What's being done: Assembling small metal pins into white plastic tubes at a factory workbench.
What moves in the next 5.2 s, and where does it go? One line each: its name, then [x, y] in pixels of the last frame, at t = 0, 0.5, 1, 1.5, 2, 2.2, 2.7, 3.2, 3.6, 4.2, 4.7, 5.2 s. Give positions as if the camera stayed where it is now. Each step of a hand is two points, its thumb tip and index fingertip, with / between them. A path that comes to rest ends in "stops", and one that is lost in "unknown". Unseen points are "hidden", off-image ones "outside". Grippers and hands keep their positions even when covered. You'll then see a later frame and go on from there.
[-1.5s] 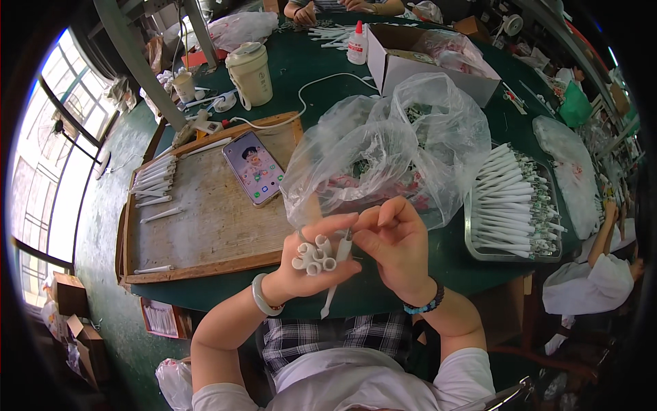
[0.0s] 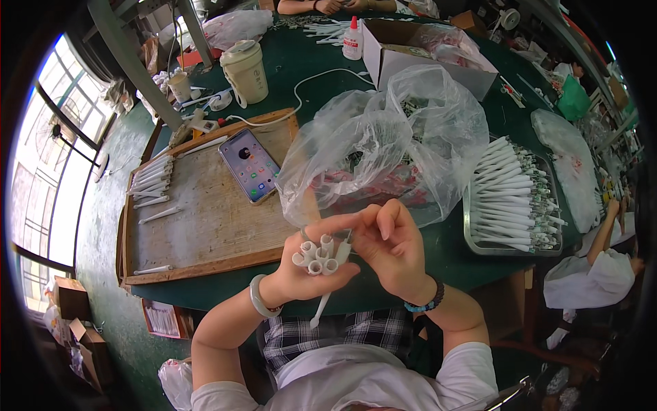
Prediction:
bunch of white plastic tubes: [315, 256] [310, 253] [306, 231] [311, 238] [308, 237] [302, 232] [319, 238] [312, 245] [318, 250] [316, 260] [315, 251] [310, 253]
single white plastic tube: [333, 275] [325, 279] [328, 269] [332, 269] [331, 266] [329, 262] [326, 266] [325, 267] [327, 269] [324, 274] [319, 271] [315, 272]
small green and metal component: hidden hidden [347, 216] [354, 222] [350, 219] [342, 210] [364, 212] [362, 219] [362, 231] [360, 239] [356, 230] [358, 239]
left hand: [351, 272]/[351, 218] [346, 274]/[346, 214] [338, 250]/[338, 228] [349, 262]/[343, 236] [348, 259]/[343, 231] [343, 250]/[337, 225] [354, 257]/[352, 242] [351, 264]/[348, 249] [351, 265]/[346, 251] [347, 272]/[340, 258] [346, 266]/[337, 255] [343, 273]/[333, 258]
right hand: [357, 242]/[384, 233] [411, 198]/[431, 202] [345, 244]/[340, 205] [353, 242]/[354, 225] [352, 238]/[347, 213] [360, 227]/[358, 194] [364, 218]/[349, 215] [368, 222]/[349, 219] [375, 221]/[355, 221] [368, 229]/[354, 229] [371, 220]/[354, 222] [371, 234]/[355, 228]

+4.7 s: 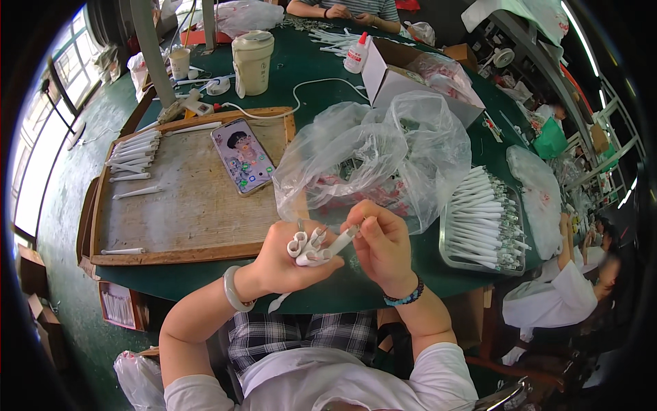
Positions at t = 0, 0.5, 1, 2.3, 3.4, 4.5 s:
single white plastic tube: [313, 267] [310, 268] [314, 267] [314, 265] [329, 264] [324, 270]
small green and metal component: [353, 231] [356, 239] [359, 236] [357, 230] [378, 227] [389, 206]
left hand: [338, 265]/[331, 253] [336, 271]/[328, 256] [339, 269]/[330, 256] [337, 269]/[330, 250] [339, 263]/[334, 251] [327, 262]/[328, 232]
right hand: [370, 223]/[350, 223] [372, 235]/[352, 229] [373, 228]/[353, 227] [372, 218]/[353, 221] [358, 231]/[356, 231] [381, 212]/[371, 190]

